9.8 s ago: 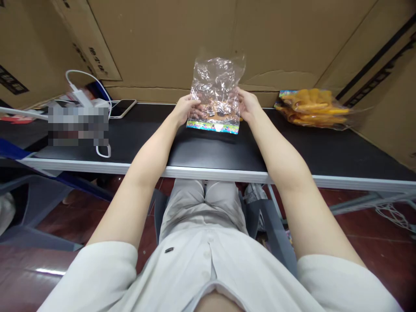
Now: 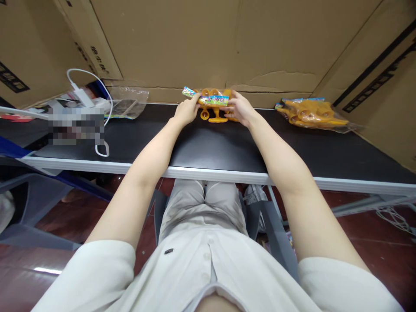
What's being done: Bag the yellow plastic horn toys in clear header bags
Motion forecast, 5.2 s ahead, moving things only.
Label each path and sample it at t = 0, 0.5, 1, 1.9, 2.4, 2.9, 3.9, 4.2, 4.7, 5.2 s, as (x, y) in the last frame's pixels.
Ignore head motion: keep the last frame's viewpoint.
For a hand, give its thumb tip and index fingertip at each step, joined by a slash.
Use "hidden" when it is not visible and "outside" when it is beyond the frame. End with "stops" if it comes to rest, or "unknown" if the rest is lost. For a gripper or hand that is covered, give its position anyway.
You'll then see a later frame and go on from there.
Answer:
clear plastic header bag: (211, 96) (214, 101) (216, 98) (214, 91) (218, 85) (213, 93) (224, 84) (227, 73) (239, 60) (251, 58)
bunch of yellow plastic horn toys: (213, 96) (214, 102) (216, 102) (216, 99) (218, 93) (215, 101) (222, 96) (223, 99) (225, 104) (225, 108)
left hand: (199, 109)/(203, 96) (201, 108)/(201, 107) (197, 104)/(202, 104) (204, 94)/(202, 96) (208, 85)/(205, 88) (201, 92)/(202, 96) (213, 107)/(203, 73) (213, 102)/(206, 67) (219, 110)/(212, 68) (217, 120)/(220, 96)
right hand: (220, 97)/(219, 92) (216, 111)/(216, 106) (220, 100)/(225, 103) (227, 83)/(226, 90) (227, 77)/(223, 76) (220, 84)/(220, 93) (229, 71)/(226, 68) (232, 65)/(227, 55) (256, 53)/(251, 48) (258, 49)/(256, 37)

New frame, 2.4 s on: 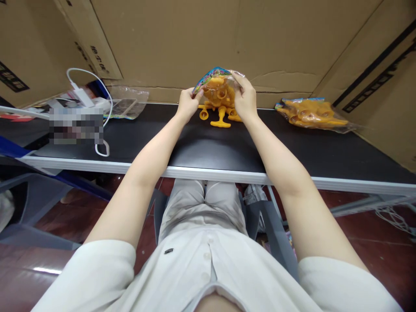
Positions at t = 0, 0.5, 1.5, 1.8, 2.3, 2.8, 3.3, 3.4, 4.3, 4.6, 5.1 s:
clear plastic header bag: (218, 85) (213, 93) (224, 85) (227, 73) (240, 61) (251, 58) (236, 54) (233, 68) (217, 106) (217, 100) (217, 94)
bunch of yellow plastic horn toys: (218, 93) (216, 101) (223, 95) (224, 98) (225, 104) (225, 108) (224, 115) stops
left hand: (209, 84)/(205, 88) (202, 91)/(202, 95) (213, 107)/(203, 72) (213, 102)/(207, 67) (219, 109)/(212, 68) (217, 120)/(221, 96) (206, 113)/(211, 107) (205, 105)/(210, 102) (205, 101)/(207, 99) (201, 83)/(201, 92) (192, 80)/(196, 90)
right hand: (227, 77)/(223, 76) (220, 84)/(220, 93) (229, 70)/(226, 67) (232, 65)/(228, 55) (257, 53)/(251, 47) (258, 49)/(257, 37) (242, 56)/(240, 38) (244, 58)/(227, 57) (230, 89)/(230, 90) (228, 85)/(233, 94) (229, 81)/(240, 93)

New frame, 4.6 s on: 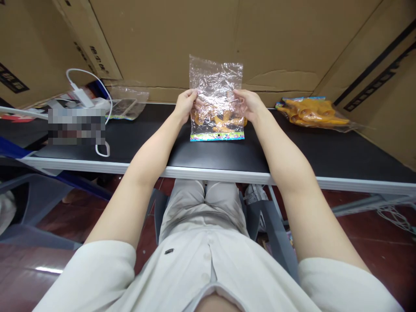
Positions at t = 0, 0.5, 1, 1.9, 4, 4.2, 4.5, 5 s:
clear plastic header bag: (216, 100) (216, 93) (212, 91) (217, 101) hidden (122, 87) (120, 89) (117, 94)
left hand: (201, 83)/(201, 92) (191, 79)/(195, 90) (193, 74)/(195, 86) (202, 85)/(192, 73) unknown
right hand: (228, 85)/(233, 94) (229, 81)/(240, 93) (225, 84)/(234, 94) (229, 85)/(234, 91) (220, 113)/(215, 118) (220, 113)/(216, 118) (220, 113)/(216, 117) (243, 92)/(237, 88)

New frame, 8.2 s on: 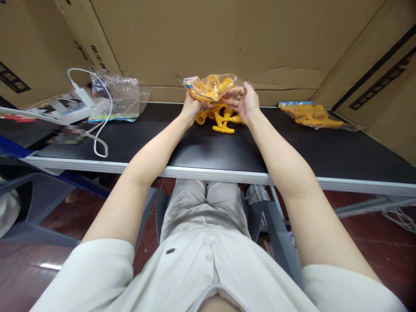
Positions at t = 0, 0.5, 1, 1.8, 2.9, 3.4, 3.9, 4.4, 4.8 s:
clear plastic header bag: (211, 88) (204, 91) (207, 94) (212, 88) (210, 56) (226, 74) (234, 79) (230, 95) (256, 50)
bunch of yellow plastic horn toys: (211, 88) (206, 95) (208, 99) (212, 102) (216, 112) stops
left hand: (211, 94)/(202, 83) (205, 91)/(190, 80) (198, 80)/(195, 84) (201, 81)/(199, 79) (193, 69)/(192, 52) (190, 54)/(204, 80) (223, 97)/(212, 109) (223, 108)/(213, 115) (220, 133)/(225, 113)
right hand: (242, 68)/(226, 93) (223, 82)/(226, 78) (223, 82)/(224, 93) (225, 81)/(225, 86) (214, 98)/(217, 89) (239, 75)/(231, 69) (273, 55)/(248, 54) (248, 81)/(247, 77) (276, 69)/(280, 59)

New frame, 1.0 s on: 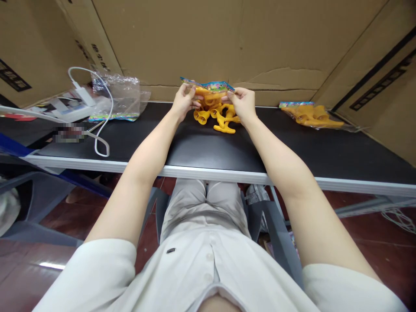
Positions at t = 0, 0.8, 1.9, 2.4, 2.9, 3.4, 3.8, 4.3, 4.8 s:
clear plastic header bag: (209, 94) (213, 88) (212, 56) (228, 74) (236, 79) (232, 95) (258, 50) (237, 53) (228, 64)
bunch of yellow plastic horn toys: (209, 99) (213, 102) (218, 112) stops
left hand: (199, 80)/(196, 84) (202, 81)/(200, 79) (195, 69)/(193, 52) (191, 54)/(206, 80) (224, 97)/(213, 110) (224, 108)/(214, 115) (221, 133)/(226, 113) (217, 92)/(217, 102) (195, 63)/(215, 86)
right hand: (224, 82)/(226, 93) (226, 81)/(227, 86) (215, 98)/(218, 89) (241, 75)/(233, 69) (275, 55)/(249, 54) (250, 81)/(248, 77) (278, 70)/(282, 59) (256, 78)/(268, 47) (234, 82)/(239, 88)

